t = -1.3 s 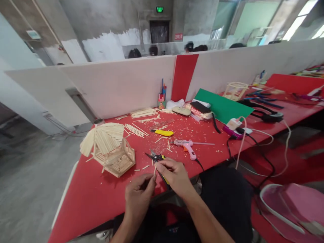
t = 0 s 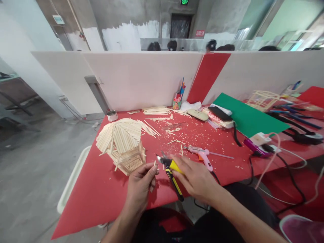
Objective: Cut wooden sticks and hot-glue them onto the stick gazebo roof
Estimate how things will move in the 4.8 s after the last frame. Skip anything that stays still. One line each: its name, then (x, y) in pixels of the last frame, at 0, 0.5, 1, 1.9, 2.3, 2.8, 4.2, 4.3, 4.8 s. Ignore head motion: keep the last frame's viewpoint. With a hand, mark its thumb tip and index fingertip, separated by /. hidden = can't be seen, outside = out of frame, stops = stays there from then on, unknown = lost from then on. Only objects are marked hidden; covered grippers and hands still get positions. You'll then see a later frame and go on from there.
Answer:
yellow utility knife: (175, 166) (172, 178) (168, 180) (170, 132) (176, 134) (176, 134) hidden hidden hidden
pink hot glue gun: (201, 154) (201, 154) (201, 154) (200, 154) (200, 154) hidden (134, 134) stops
short wooden stick: (154, 164) (156, 174) (152, 174) (152, 178) (135, 168) (110, 165) (106, 163) (106, 163) (110, 158)
left hand: (158, 167)/(156, 166) (160, 177)/(158, 174) (155, 177)/(154, 175) (154, 180)/(157, 185) (138, 175)/(140, 176) (111, 176)/(114, 172) (105, 171)/(108, 170) (105, 170)/(109, 171) (110, 162)/(115, 169)
right hand: (176, 171)/(170, 155) (175, 187)/(168, 169) (175, 186)/(166, 168) (173, 133)/(174, 129) (200, 151)/(201, 148) unknown

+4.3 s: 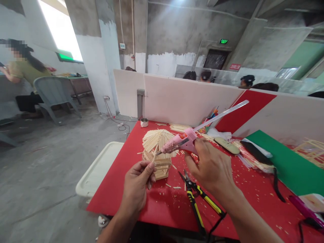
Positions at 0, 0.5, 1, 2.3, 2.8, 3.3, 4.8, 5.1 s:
short wooden stick: (154, 158) (157, 155) (158, 152) (157, 150) stops
left hand: (155, 163)/(153, 165) (159, 158)/(157, 166) (160, 155)/(158, 163) (159, 155)/(157, 159) (158, 154)/(156, 160) stops
right hand: (189, 150)/(191, 143) (187, 150)/(187, 143) (189, 150)/(189, 142) (188, 147)/(189, 138) (185, 145)/(187, 137) (184, 146)/(187, 139) (180, 152)/(187, 150) (180, 153)/(187, 150)

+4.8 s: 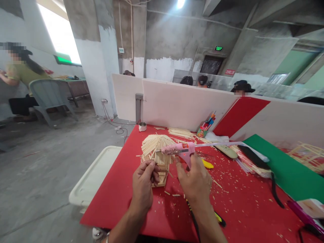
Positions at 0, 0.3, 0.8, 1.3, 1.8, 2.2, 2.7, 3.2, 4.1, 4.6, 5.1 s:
pink hot glue gun: (184, 151) (185, 150) (184, 150) (182, 151) (183, 150) (187, 150) (179, 142) (176, 142) stops
short wooden stick: (154, 156) (155, 156) (155, 157) (155, 156) (153, 151) (155, 149) stops
left hand: (156, 162)/(156, 166) (156, 162)/(156, 166) (156, 161)/(156, 166) (155, 162)/(157, 168) (148, 160)/(154, 156) (149, 160)/(157, 151) (149, 160)/(157, 151) (150, 161)/(157, 154) stops
right hand: (179, 159)/(187, 156) (179, 159)/(187, 157) (180, 159)/(187, 156) (180, 159)/(186, 157) (179, 159)/(186, 157) (180, 156)/(187, 161) (169, 151)/(177, 153) stops

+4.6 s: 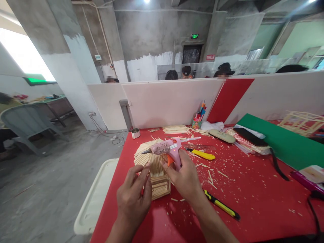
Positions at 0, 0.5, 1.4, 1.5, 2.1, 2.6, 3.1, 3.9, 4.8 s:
pink hot glue gun: (170, 148) (170, 148) (169, 148) (169, 148) (169, 149) (169, 149) (178, 149) (201, 161) (206, 164)
left hand: (147, 178)/(151, 170) (146, 179)/(151, 169) (148, 178)/(151, 172) (148, 177)/(151, 172) (149, 178)/(151, 171) (148, 177)/(151, 172) (151, 179)/(150, 166) (153, 185)/(152, 176) (157, 177)/(156, 172)
right hand: (164, 160)/(172, 161) (164, 161)/(173, 162) (165, 162)/(173, 162) (165, 162)/(172, 161) (165, 162)/(172, 161) (166, 162)/(173, 162) (173, 164)/(180, 163) (195, 177)/(204, 175) (202, 182)/(212, 175)

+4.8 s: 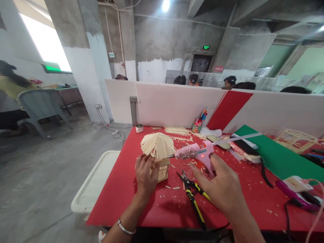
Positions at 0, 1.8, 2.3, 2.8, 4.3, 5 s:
pink hot glue gun: (198, 153) (225, 183) stops
long wooden stick: hidden hidden (179, 143) (183, 143) (153, 158) (153, 158)
left hand: (156, 163)/(155, 159) (190, 174)/(188, 181) (190, 178)/(192, 184) (186, 185)/(181, 195) (153, 166)/(153, 165) (154, 164)/(154, 165)
right hand: (193, 165)/(202, 162) (179, 147)/(181, 145) (181, 149)/(183, 147) (183, 147)/(183, 145) (162, 166)/(157, 152) (160, 165)/(157, 150)

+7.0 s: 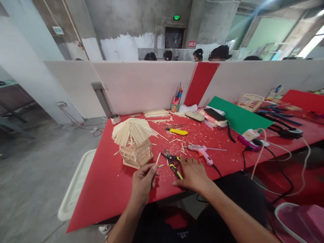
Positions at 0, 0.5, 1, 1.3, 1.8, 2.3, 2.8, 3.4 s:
yellow and black pliers: (173, 165) (191, 170) (189, 173) (189, 172) (189, 174) (189, 182) (192, 184) (192, 177)
long wooden stick: (157, 160) (164, 153) (175, 152) (179, 154) (180, 158) (182, 167) (179, 162) (157, 156)
left hand: (159, 164)/(158, 166) (166, 157)/(165, 160) (172, 158)/(174, 163) (175, 160)/(178, 165) (179, 164)/(174, 177) (181, 175)/(177, 182) (178, 167)/(175, 177) (177, 157)/(174, 146)
right hand: (176, 183)/(181, 157) (200, 169)/(188, 182) (197, 191)/(185, 167) (197, 188)/(184, 168) (198, 191)/(184, 173) (199, 196)/(185, 178) (202, 207)/(187, 193) (211, 201)/(185, 193)

